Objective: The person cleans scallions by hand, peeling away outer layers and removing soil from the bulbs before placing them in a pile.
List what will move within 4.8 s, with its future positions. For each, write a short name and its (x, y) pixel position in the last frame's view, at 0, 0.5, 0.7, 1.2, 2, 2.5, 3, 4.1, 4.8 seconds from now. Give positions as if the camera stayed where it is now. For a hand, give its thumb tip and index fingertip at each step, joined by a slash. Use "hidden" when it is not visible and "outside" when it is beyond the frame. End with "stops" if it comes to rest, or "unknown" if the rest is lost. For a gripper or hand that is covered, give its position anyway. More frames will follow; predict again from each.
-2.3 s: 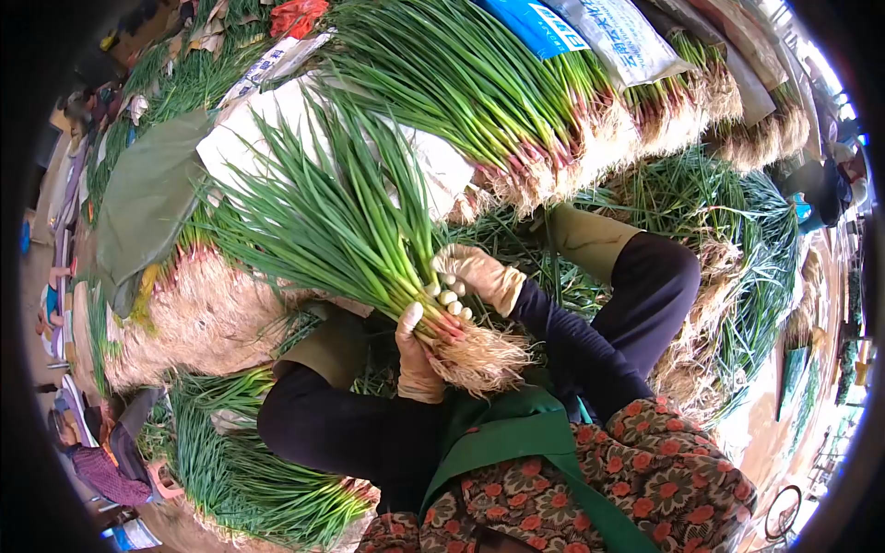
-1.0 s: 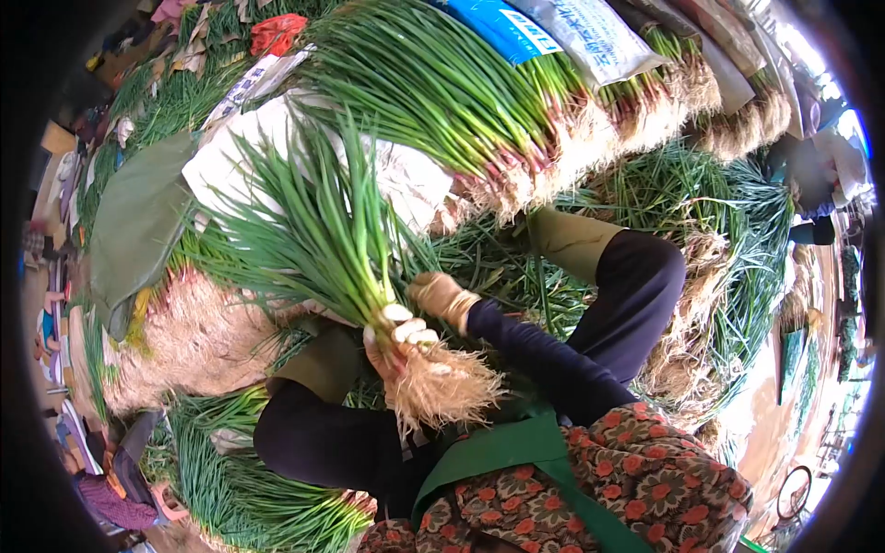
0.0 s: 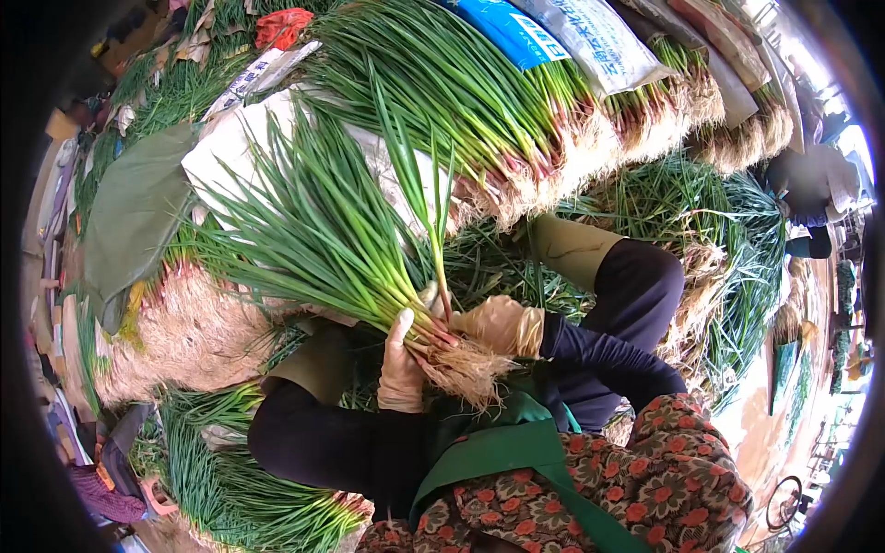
large bunch of scallions: (354, 260) (357, 260) (353, 262) (346, 256) (366, 260) (342, 276) (341, 264) (349, 262) (349, 262)
left hand: (402, 310)/(431, 295) (406, 315)/(433, 311) (398, 322)/(424, 313) (387, 312)/(418, 295) (398, 313)/(428, 303) (383, 324)/(414, 309) (380, 329)/(418, 298) (394, 317)/(421, 311) (399, 314)/(426, 302)
right hand: (463, 336)/(453, 321) (421, 266)/(421, 284) (426, 270)/(429, 272) (470, 199)/(480, 195) (712, 248)/(718, 237) (416, 286)/(411, 291) (464, 200)/(470, 189) (430, 280)/(424, 294) (422, 268)/(427, 258)

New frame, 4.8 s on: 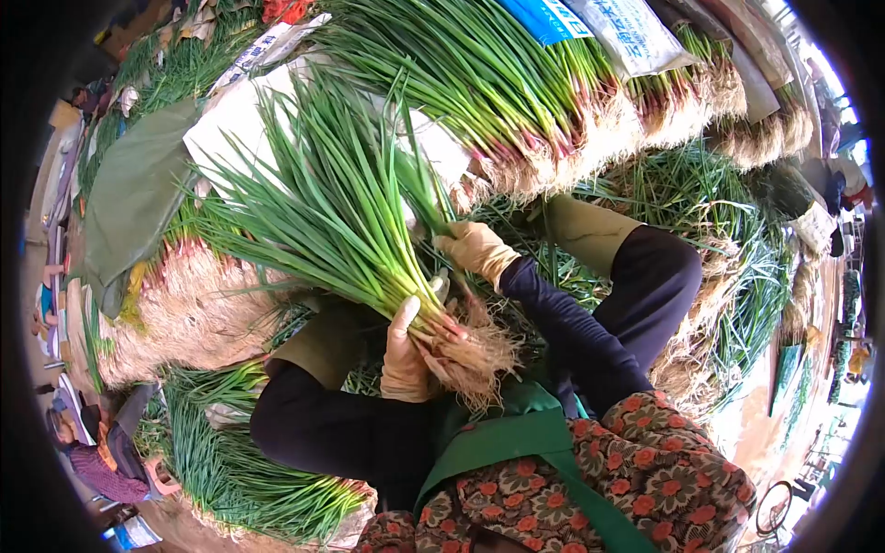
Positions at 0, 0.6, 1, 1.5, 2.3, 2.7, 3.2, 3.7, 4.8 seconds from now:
large bunch of scallions: (357, 241) (358, 247) (355, 241) (354, 227) (357, 242) (324, 256) (335, 244) (345, 244) (332, 238)
small handful of scallions: hidden hidden hidden hidden (418, 125) (397, 147) (414, 187) hidden hidden
left hand: (409, 296)/(438, 284) (381, 312)/(421, 294) (383, 313)/(424, 296) (389, 296)/(431, 265) (400, 307)/(429, 293) (355, 314)/(389, 278) (371, 306)/(405, 275) (385, 299)/(422, 282) (354, 318)/(401, 278)
right hand: (434, 247)/(440, 237) (452, 238)/(442, 255) (414, 294)/(415, 294) (506, 156)/(507, 143) (425, 242)/(418, 250) (421, 222)/(422, 224) (444, 251)/(455, 243) (437, 239)/(430, 264) (443, 276)/(447, 266)

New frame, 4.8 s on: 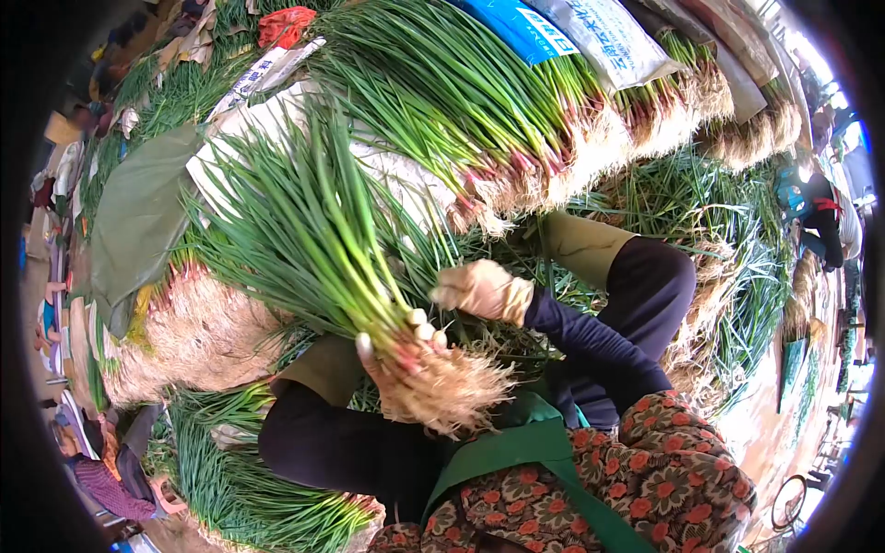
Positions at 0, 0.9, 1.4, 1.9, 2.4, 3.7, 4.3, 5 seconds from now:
large bunch of scallions: (335, 263) (348, 254) (336, 260) (346, 263) (354, 263) (340, 266) (336, 267) (356, 252)
left hand: (358, 337)/(400, 299) (396, 312)/(431, 301) (364, 333)/(413, 299) (372, 324)/(427, 291) (391, 317)/(425, 293) (354, 348)/(402, 307) (350, 365)/(398, 311) (386, 317)/(436, 286)
right hand: (441, 296)/(445, 286) (420, 260)/(422, 246) (416, 281)/(411, 290) (462, 227)/(468, 220) (473, 238)/(475, 226) (415, 259)/(420, 253) (470, 268)/(471, 261) (464, 300)/(455, 284)

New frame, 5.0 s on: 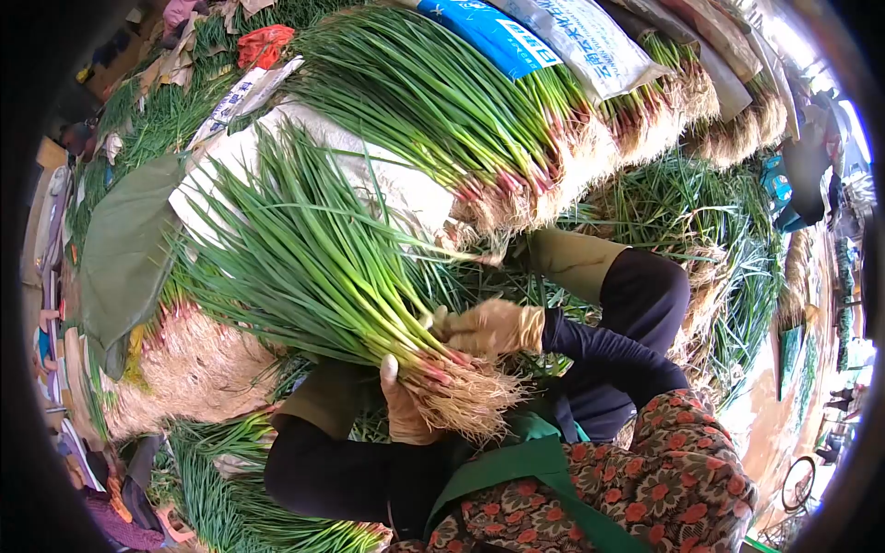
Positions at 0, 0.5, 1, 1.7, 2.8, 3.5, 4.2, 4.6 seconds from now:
large bunch of scallions: (346, 293) (348, 298) (339, 315) (321, 319) (339, 310) (348, 305) (334, 298) (312, 311)
single scallion: (415, 242) (415, 242) (411, 206) (707, 147) hidden hidden hidden hidden
left hand: (381, 359)/(429, 322) (390, 358)/(433, 337) (365, 379)/(410, 334) (353, 363)/(415, 329) (376, 363)/(422, 320) (375, 367)/(426, 331) (375, 371)/(414, 326) (350, 407)/(385, 352)
right hand: (458, 330)/(447, 314) (414, 302)/(419, 300) (464, 265)/(467, 260) (713, 226)/(715, 223) (469, 342)/(461, 344) (421, 307)/(416, 301) (484, 265)/(484, 286) (476, 211)/(486, 200)

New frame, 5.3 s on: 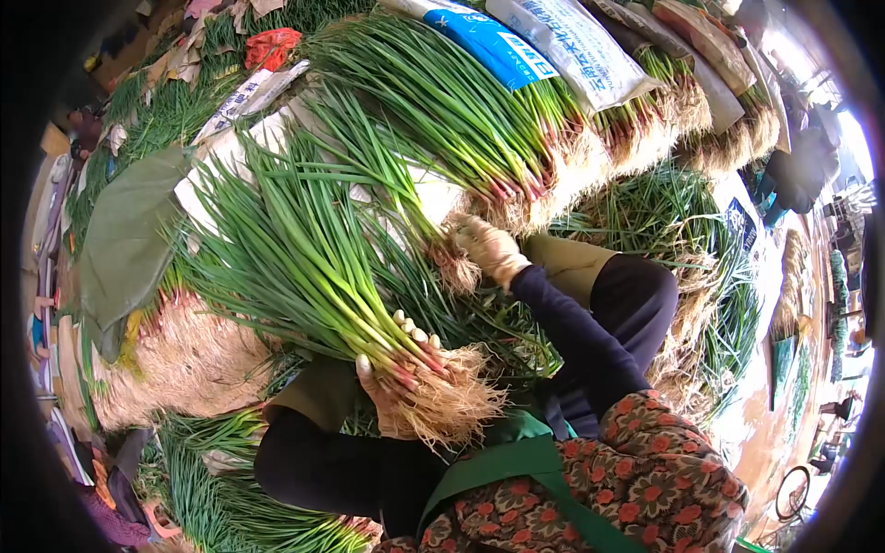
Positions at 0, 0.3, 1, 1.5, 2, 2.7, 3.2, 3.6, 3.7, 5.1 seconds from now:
large bunch of scallions: (329, 296) (330, 297) (343, 300) (348, 302) (338, 306) (342, 301) (336, 308) (317, 316) (317, 314) (328, 305)
small clump of scallions: (398, 187) (389, 198) (400, 213) stops
single scallion: hidden hidden hidden hidden hidden hidden (452, 172) (417, 320) (415, 322) (443, 205)
left hand: (359, 357)/(401, 316) (368, 354)/(419, 324) (381, 357)/(430, 328) (387, 358)/(434, 332) (368, 361)/(411, 325) (379, 357)/(421, 325) (369, 383)/(405, 334) (348, 380)/(384, 325) (347, 379)/(383, 323) (362, 360)/(403, 317)
right hand: (456, 246)/(457, 227) (438, 274)/(433, 265) (426, 280)/(420, 285) (421, 290)/(423, 293) (474, 291)/(468, 291) (472, 299)/(463, 293) (502, 255)/(492, 238) (495, 351)/(490, 348) (496, 335)/(494, 332) (499, 267)/(495, 260)

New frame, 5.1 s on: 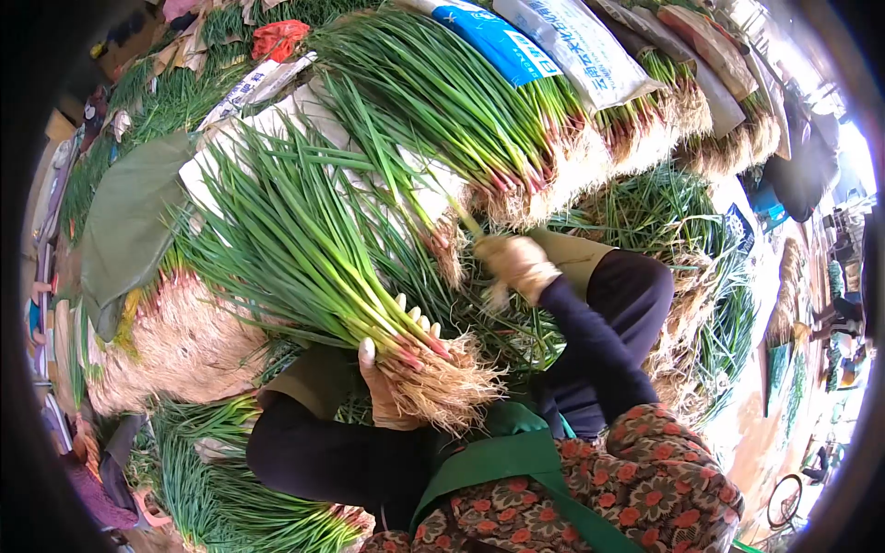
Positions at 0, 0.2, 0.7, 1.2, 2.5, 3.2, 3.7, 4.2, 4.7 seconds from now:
large bunch of scallions: (329, 283) (330, 281) (329, 281) (333, 278) (327, 278) (338, 283) (320, 267) (322, 262) (340, 275)
single scallion: (445, 194) (685, 159) hidden hidden hidden hidden hidden hidden hidden
left hand: (361, 339)/(402, 300) (361, 338)/(403, 300) (359, 338)/(405, 301) (365, 333)/(407, 298) (354, 340)/(411, 302) (354, 340)/(410, 307) (357, 337)/(416, 315) (358, 345)/(419, 313) (355, 339)/(408, 312)
right hand: (499, 256)/(494, 249) (676, 224)/(674, 210) (475, 225)/(468, 224) (481, 242)/(469, 236) (437, 259)/(434, 242) (410, 311)/(400, 304) (414, 297)/(396, 283) (408, 299)/(402, 285) (440, 259)/(443, 266)

